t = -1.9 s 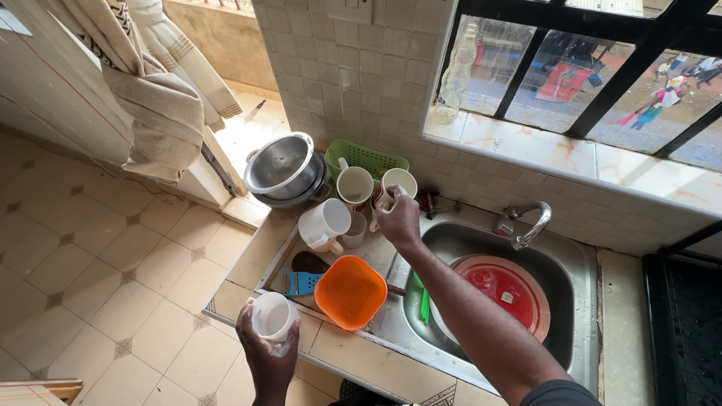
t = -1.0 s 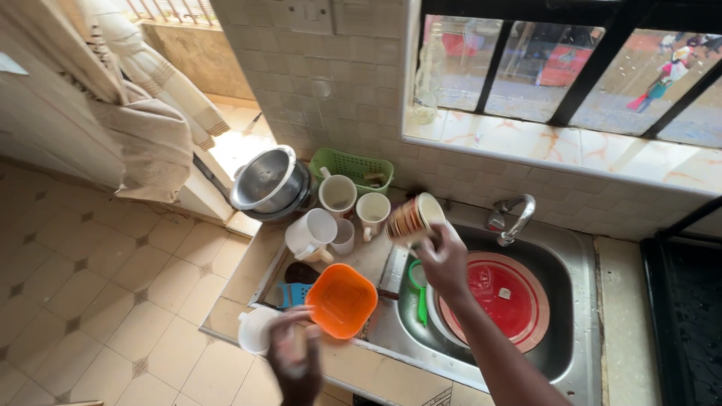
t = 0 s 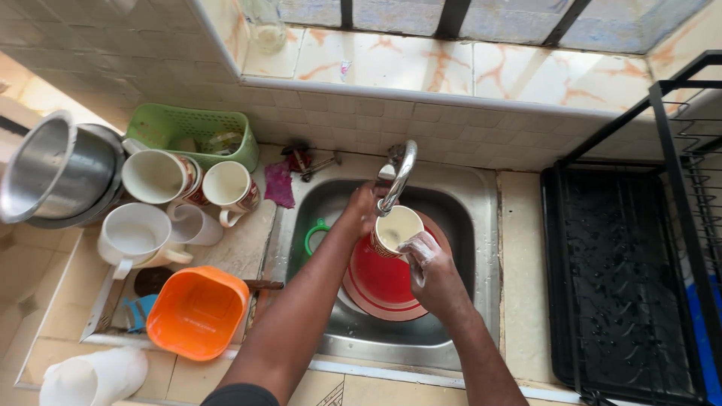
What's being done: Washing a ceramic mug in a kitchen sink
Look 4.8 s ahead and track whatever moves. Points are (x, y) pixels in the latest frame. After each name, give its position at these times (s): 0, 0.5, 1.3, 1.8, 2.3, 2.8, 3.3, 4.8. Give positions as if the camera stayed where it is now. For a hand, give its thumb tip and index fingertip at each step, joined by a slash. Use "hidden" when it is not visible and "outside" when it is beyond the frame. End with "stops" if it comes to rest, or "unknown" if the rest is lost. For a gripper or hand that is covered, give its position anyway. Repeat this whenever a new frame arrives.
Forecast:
cream ceramic mug with coffee print: (397, 232) (373, 208) (372, 233) (360, 239) (366, 236) (383, 227) (395, 216) (381, 203)
left hand: (372, 182)/(393, 193) (362, 187)/(374, 197) (336, 180)/(353, 187) (342, 179)/(356, 185) (354, 180)/(367, 187) (384, 187)/(406, 205) (387, 186)/(408, 191) (360, 186)/(371, 189)
right hand: (407, 255)/(396, 250) (370, 232)/(373, 225) (371, 253)/(374, 243) (368, 254)/(367, 246) (371, 248)/(369, 245) (399, 204)/(396, 208) (404, 200)/(399, 198) (375, 191)/(385, 184)

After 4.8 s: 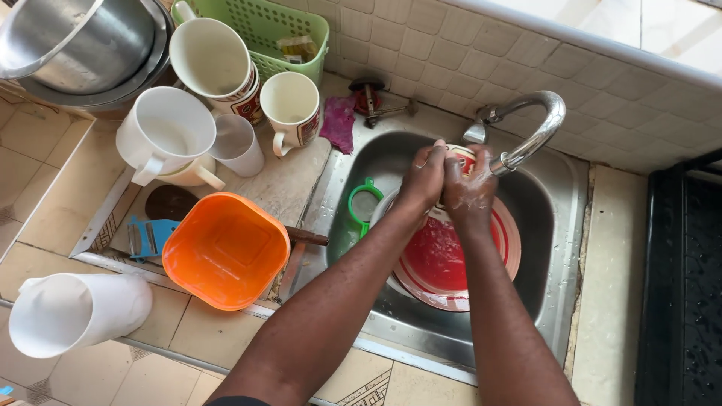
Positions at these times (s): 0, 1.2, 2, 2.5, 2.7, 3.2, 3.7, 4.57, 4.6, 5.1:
left hand: (446, 141)/(448, 151) (439, 155)/(454, 149) (470, 159)/(455, 139) (435, 118)/(433, 128) (426, 121)/(451, 127) (471, 170)/(471, 125) (455, 142)/(444, 132) (475, 165)/(461, 126) (475, 166)/(462, 127) (477, 180)/(471, 134)
right hand: (447, 156)/(459, 151) (475, 135)/(475, 154) (462, 147)/(466, 143) (432, 169)/(466, 130) (430, 147)/(465, 130) (488, 145)/(477, 131) (462, 156)/(450, 143) (480, 135)/(472, 138) (481, 136)/(474, 138) (482, 154)/(471, 151)

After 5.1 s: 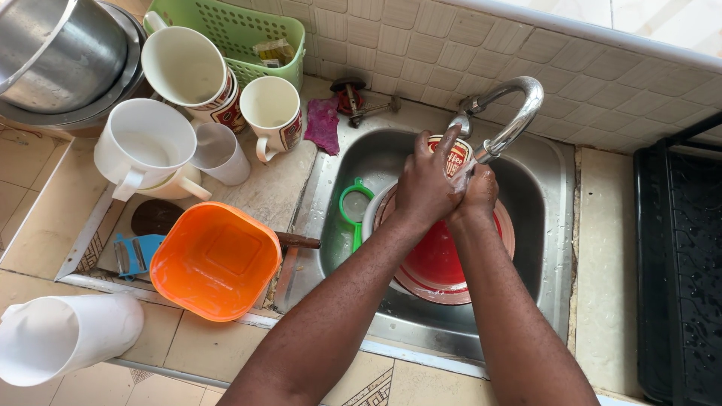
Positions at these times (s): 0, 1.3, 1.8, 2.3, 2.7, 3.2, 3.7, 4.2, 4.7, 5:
cream ceramic mug with coffee print: (451, 160) (417, 164) (421, 163) (448, 163) (444, 183) (433, 188) (435, 191) (429, 188) (431, 202) (430, 182)
left hand: (464, 173)/(455, 128) (389, 133)/(419, 152) (415, 131)/(425, 147) (445, 147)/(425, 153) (383, 122)/(395, 137) (380, 127)/(389, 139) (376, 131)/(383, 137) (380, 131)/(385, 138) (383, 131)/(386, 138) (403, 140)/(394, 146)
right hand: (467, 147)/(457, 145) (425, 153)/(415, 134) (440, 141)/(418, 134) (453, 140)/(444, 147) (450, 155)/(437, 160) (431, 157)/(423, 154) (433, 160)/(428, 164) (433, 156)/(423, 162) (426, 172)/(414, 171) (435, 154)/(430, 156)

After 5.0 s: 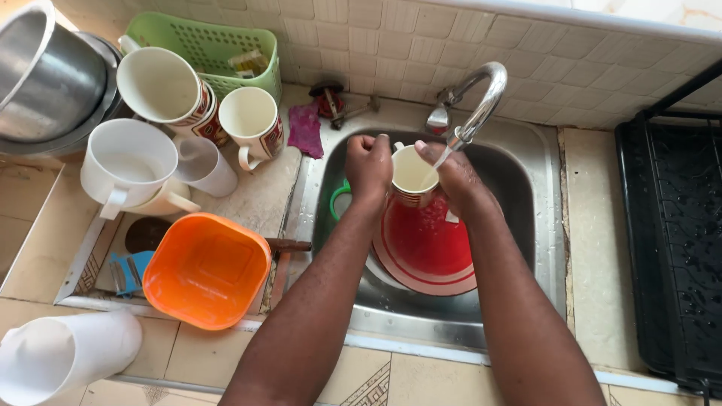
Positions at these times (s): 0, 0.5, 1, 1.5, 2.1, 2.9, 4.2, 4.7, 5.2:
cream ceramic mug with coffee print: (413, 176) (413, 169) (428, 165) (423, 157) (435, 154) (629, 154) hidden hidden hidden
left hand: (383, 137)/(376, 145) (409, 136)/(423, 152) (415, 137)/(434, 149) (398, 115)/(416, 130) (388, 130)/(412, 131) (419, 158)/(433, 162) (437, 162)/(440, 168) (443, 163)/(453, 168) (442, 164)/(443, 169)
right hand: (414, 148)/(411, 150) (422, 135)/(428, 138) (463, 130)/(464, 128) (438, 125)/(431, 137) (475, 111)/(439, 133) (652, 130)/(687, 137) unknown

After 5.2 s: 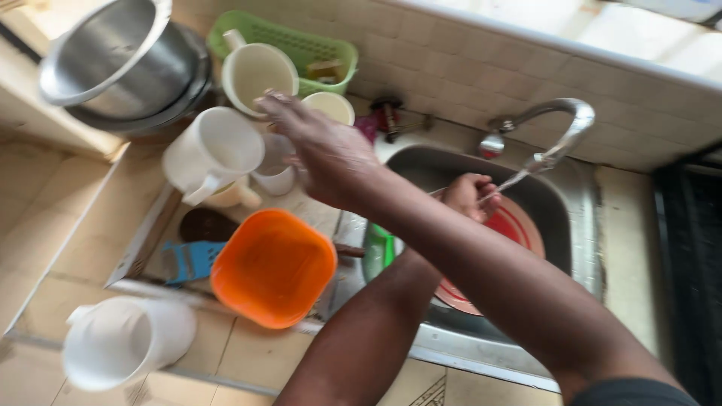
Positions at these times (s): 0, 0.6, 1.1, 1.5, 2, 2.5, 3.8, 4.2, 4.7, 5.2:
cream ceramic mug with coffee print: (259, 80) (257, 82) (333, 69) (478, 213) (500, 196) (510, 179) (509, 187) (519, 187) (489, 158) (505, 168)
left hand: (485, 178)/(487, 183) (477, 172)/(486, 179) (477, 167)/(484, 177) (493, 159)/(510, 167) (490, 151)/(518, 174) (530, 131)/(497, 146) (515, 156)/(505, 153) (520, 139)/(529, 160) (491, 136)/(470, 141) (511, 131)/(497, 139)
right hand: (296, 161)/(262, 104) (271, 120)/(277, 120) (324, 124)/(332, 130) (510, 219)/(510, 222) (526, 164)/(509, 185) (508, 155)/(515, 147) (550, 150)/(526, 154) (556, 154)/(529, 155) (493, 164)/(503, 141) (509, 165)/(524, 133)

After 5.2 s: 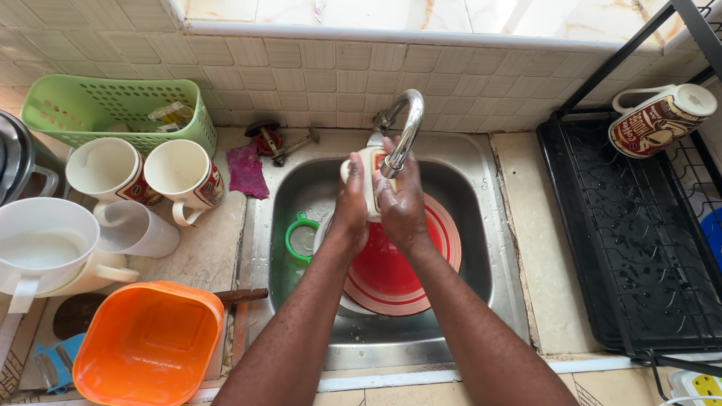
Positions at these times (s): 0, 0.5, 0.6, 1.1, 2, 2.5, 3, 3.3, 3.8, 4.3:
cream ceramic mug with coffee print: (376, 180) (388, 198) (388, 201) (371, 185) (379, 201) (383, 206) (387, 208) (381, 203) (353, 176) (365, 178)
left hand: (360, 147)/(367, 150) (383, 163)/(396, 167) (399, 176)/(390, 162) (366, 159)/(363, 155) (372, 160)/(376, 168) (379, 166)/(382, 172) (382, 167)/(386, 172) (365, 155)/(380, 164) (332, 160)/(330, 170) (342, 150)/(351, 156)
right hand: (378, 177)/(384, 142) (393, 164)/(400, 175) (395, 160)/(396, 178) (367, 183)/(382, 144) (362, 181)/(375, 178) (376, 177)/(378, 183) (380, 181)/(383, 189) (374, 175)/(377, 170) (364, 181)/(368, 157) (358, 175)/(367, 161)

